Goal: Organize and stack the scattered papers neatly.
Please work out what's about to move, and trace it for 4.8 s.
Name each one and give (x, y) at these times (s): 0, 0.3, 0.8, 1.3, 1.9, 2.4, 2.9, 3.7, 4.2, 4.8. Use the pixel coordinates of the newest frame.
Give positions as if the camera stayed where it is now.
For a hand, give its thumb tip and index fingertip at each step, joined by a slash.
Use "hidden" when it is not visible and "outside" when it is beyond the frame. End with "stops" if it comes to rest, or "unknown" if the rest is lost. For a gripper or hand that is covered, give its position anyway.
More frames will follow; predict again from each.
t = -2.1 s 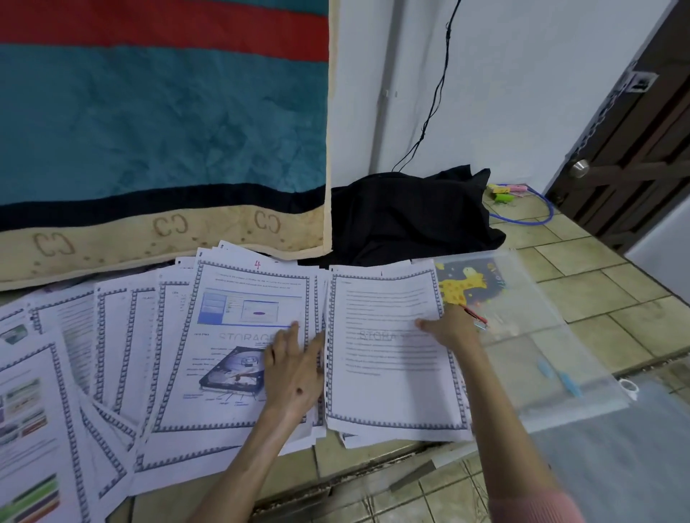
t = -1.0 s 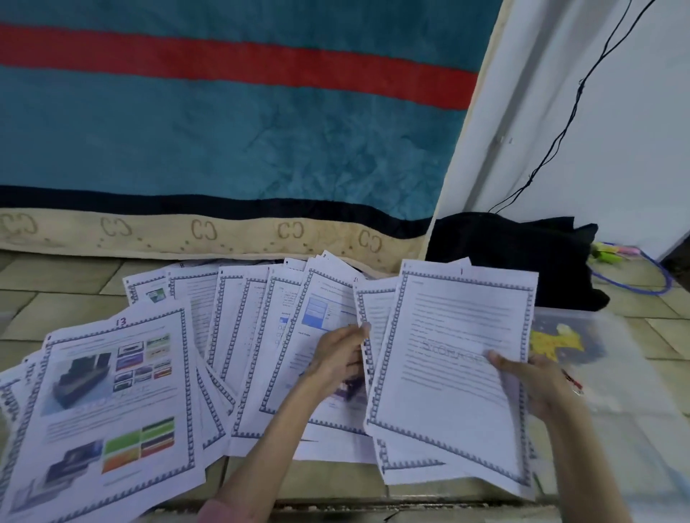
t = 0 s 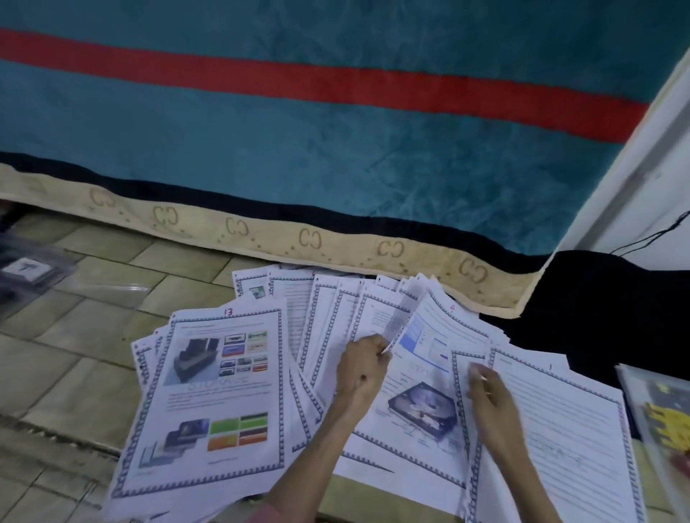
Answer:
page 4 with hard drive picture: (426, 377) (435, 385) (441, 393) (453, 394) (465, 413) hidden hidden hidden hidden (425, 390)
page 12 with blue table: hidden (379, 366) (393, 371) (432, 397) (454, 407) hidden hidden hidden hidden hidden
text page 5: hidden hidden hidden (385, 355) (401, 369) (447, 404) (453, 401) hidden hidden hidden
page 14 with device pictures: hidden hidden hidden hidden hidden (384, 352) (399, 366) (444, 406) (469, 407) hidden
text page 3: hidden hidden hidden hidden hidden hidden hidden (392, 349) (403, 365) (366, 338)
left hand: (386, 346)/(386, 348) (433, 386)/(444, 383) (353, 335)/(354, 324) (453, 356)/(453, 350) (382, 340)/(374, 336) (439, 402)/(446, 394) (387, 350)/(366, 328) (446, 354)/(452, 337) (377, 338)/(375, 346) (355, 306)/(357, 300)
right hand: (469, 361)/(467, 367) (457, 368)/(501, 327) (465, 368)/(449, 348) (464, 350)/(479, 316) (494, 376)/(478, 351) (494, 367)/(491, 323) (479, 367)/(473, 342) (454, 352)/(454, 338) (494, 380)/(486, 350) (419, 338)/(405, 333)

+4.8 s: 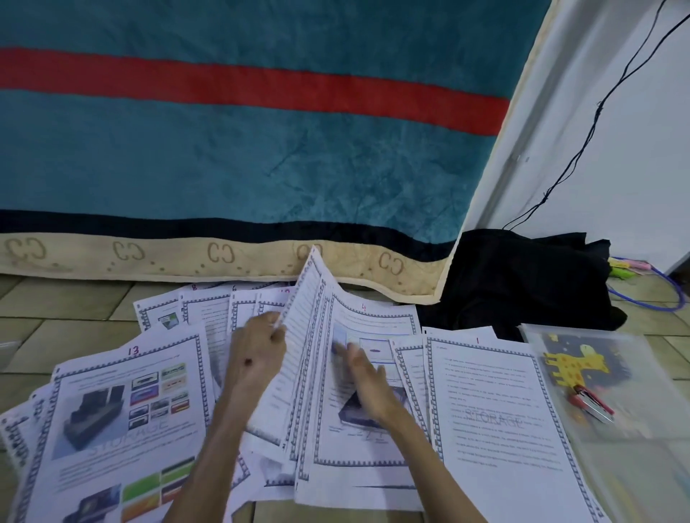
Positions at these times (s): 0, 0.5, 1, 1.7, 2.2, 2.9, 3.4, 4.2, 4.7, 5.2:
stack of papers with page 1 on top: (496, 421) (496, 421) (475, 425) (515, 399) (384, 411) (458, 424) (447, 409) (478, 310) (429, 334) (473, 407)
page 4 with hard drive picture: (361, 388) (368, 386) (368, 386) (368, 386) (360, 383) (350, 380) (350, 374) hidden hidden hidden
text page 3: (293, 350) (249, 295) (334, 393) (325, 391) (301, 400) hidden hidden hidden hidden hidden
left hand: (278, 318)/(281, 312) (181, 272)/(194, 270) (280, 372)/(270, 362) (274, 371)/(262, 359) (314, 349)/(298, 352) (348, 375)/(312, 355) (342, 357)/(346, 356) (406, 336)/(406, 325) (383, 364)/(380, 351) (331, 367)/(325, 359)
right hand: (348, 339)/(337, 334) (374, 353)/(372, 339) (490, 434)/(551, 424) (536, 400)/(550, 386) (407, 413)/(413, 391) (481, 423)/(490, 405) (483, 412)/(478, 393) (496, 334)/(508, 324) (439, 379)/(448, 359) (500, 431)/(537, 381)

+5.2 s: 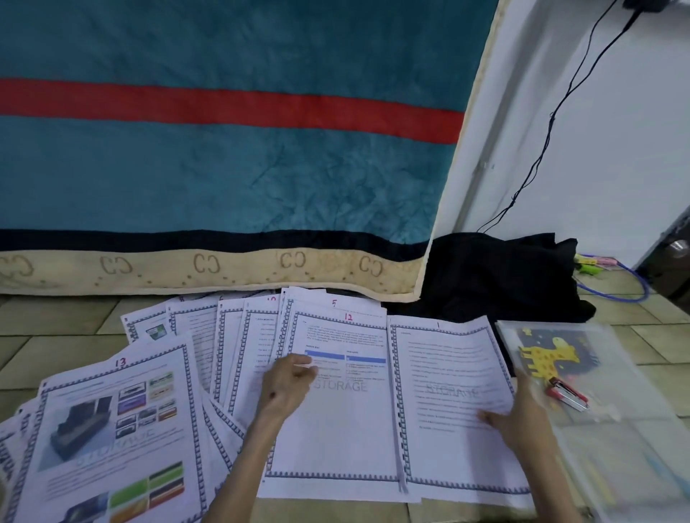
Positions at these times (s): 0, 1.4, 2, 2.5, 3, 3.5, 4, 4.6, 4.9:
stack of papers with page 1 on top: (453, 399) (461, 400) (461, 400) (461, 400) (461, 400) (461, 400) (448, 398) (473, 335) (354, 394)
text page 5: (329, 302) (300, 303) (304, 304) (296, 311) (291, 325) (300, 347) (328, 400) (326, 404) (281, 401)
left hand: (316, 367)/(310, 360) (271, 343)/(276, 336) (296, 350)/(295, 351) (280, 344)/(271, 338) (265, 285)/(268, 285) (244, 289)/(250, 293) (284, 357)/(276, 352) (284, 362)/(274, 357) (281, 350)/(277, 357)
right hand: (478, 420)/(511, 370) (315, 406)/(317, 365) (320, 404)/(317, 365) (319, 404)/(315, 368) (323, 403)/(320, 364) (424, 357)/(422, 343) (466, 406)/(513, 398) (509, 324)/(506, 314) (395, 386)/(395, 377)

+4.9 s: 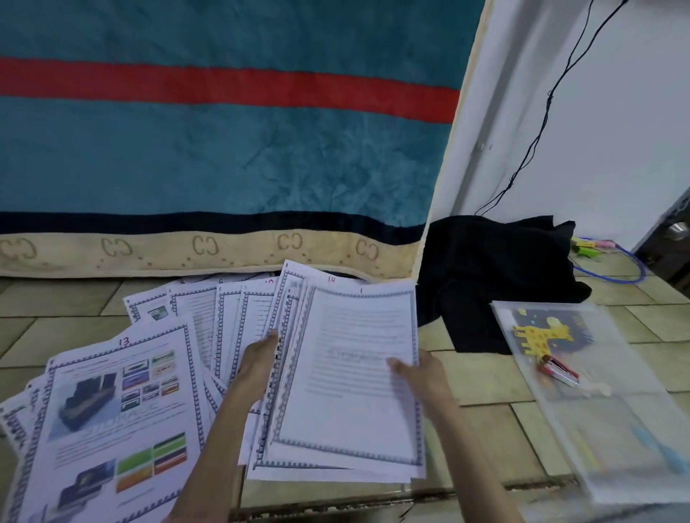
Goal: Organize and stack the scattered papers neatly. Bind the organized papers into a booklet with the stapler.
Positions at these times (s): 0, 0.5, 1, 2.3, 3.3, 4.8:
stack of papers with page 1 on top: (350, 369) (343, 350) (343, 304) (363, 355) (381, 373) (384, 363)
small red stapler: (558, 371) (558, 371) (558, 371) (558, 371) (558, 371) (480, 266)
left hand: (279, 328)/(276, 336) (299, 333)/(307, 316) (310, 304)/(300, 291) (298, 269)/(313, 269) (311, 265)/(332, 276) (361, 299)/(339, 292)
right hand: (390, 362)/(390, 353) (383, 338)/(396, 308) (372, 326)/(378, 301) (387, 338)/(385, 322) (404, 355)/(399, 343) (458, 269)/(461, 245)

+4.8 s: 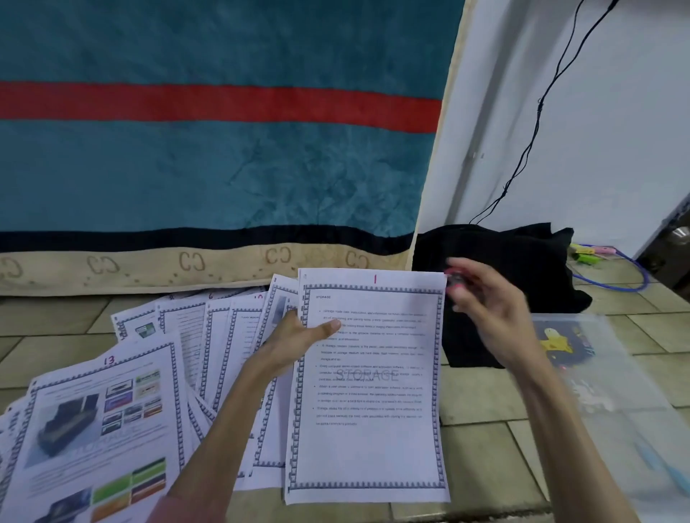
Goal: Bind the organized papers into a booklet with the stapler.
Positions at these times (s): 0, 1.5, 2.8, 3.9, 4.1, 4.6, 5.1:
stack of papers with page 1 on top: (369, 383) (368, 383) (377, 382) (352, 403) (344, 404) (350, 398) (348, 396)
small red stapler: (456, 286) (358, 260) (347, 288) (337, 337) (364, 304) (352, 272) (341, 291)
left hand: (345, 317)/(326, 307) (348, 313)/(329, 304) (344, 309)/(341, 304) (321, 326)/(297, 326) (317, 323)/(289, 325) (329, 316)/(301, 317) (336, 314)/(324, 319)
right hand: (441, 285)/(444, 260) (339, 282)/(335, 244) (344, 290)/(342, 282) (331, 352)/(341, 337) (349, 316)/(358, 302) (343, 271)/(338, 274) (328, 303)/(324, 281)

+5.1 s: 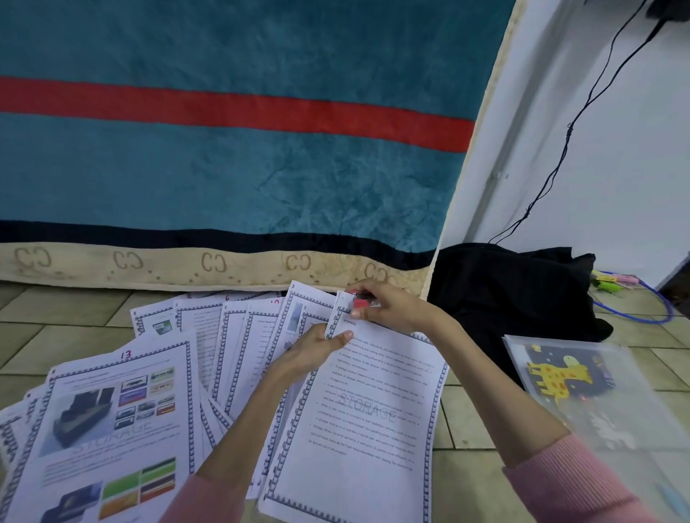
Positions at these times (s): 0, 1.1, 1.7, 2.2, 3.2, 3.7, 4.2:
stack of papers with page 1 on top: (361, 410) (364, 419) (366, 428) (369, 424) (385, 428) stops
small red stapler: (362, 303) (363, 312) (373, 319) (370, 313) hidden hidden hidden
left hand: (355, 326)/(341, 329) (358, 336)/(362, 331) (371, 345)/(370, 340) (366, 336)/(365, 330) (385, 338)/(357, 331) (384, 340)/(367, 336) (373, 332)/(354, 327)
right hand: (348, 314)/(344, 291) (351, 323)/(343, 310) (362, 330)/(360, 320) (354, 323)/(350, 312) (360, 296)/(371, 319) (372, 298)/(383, 327) (367, 274)/(370, 305)

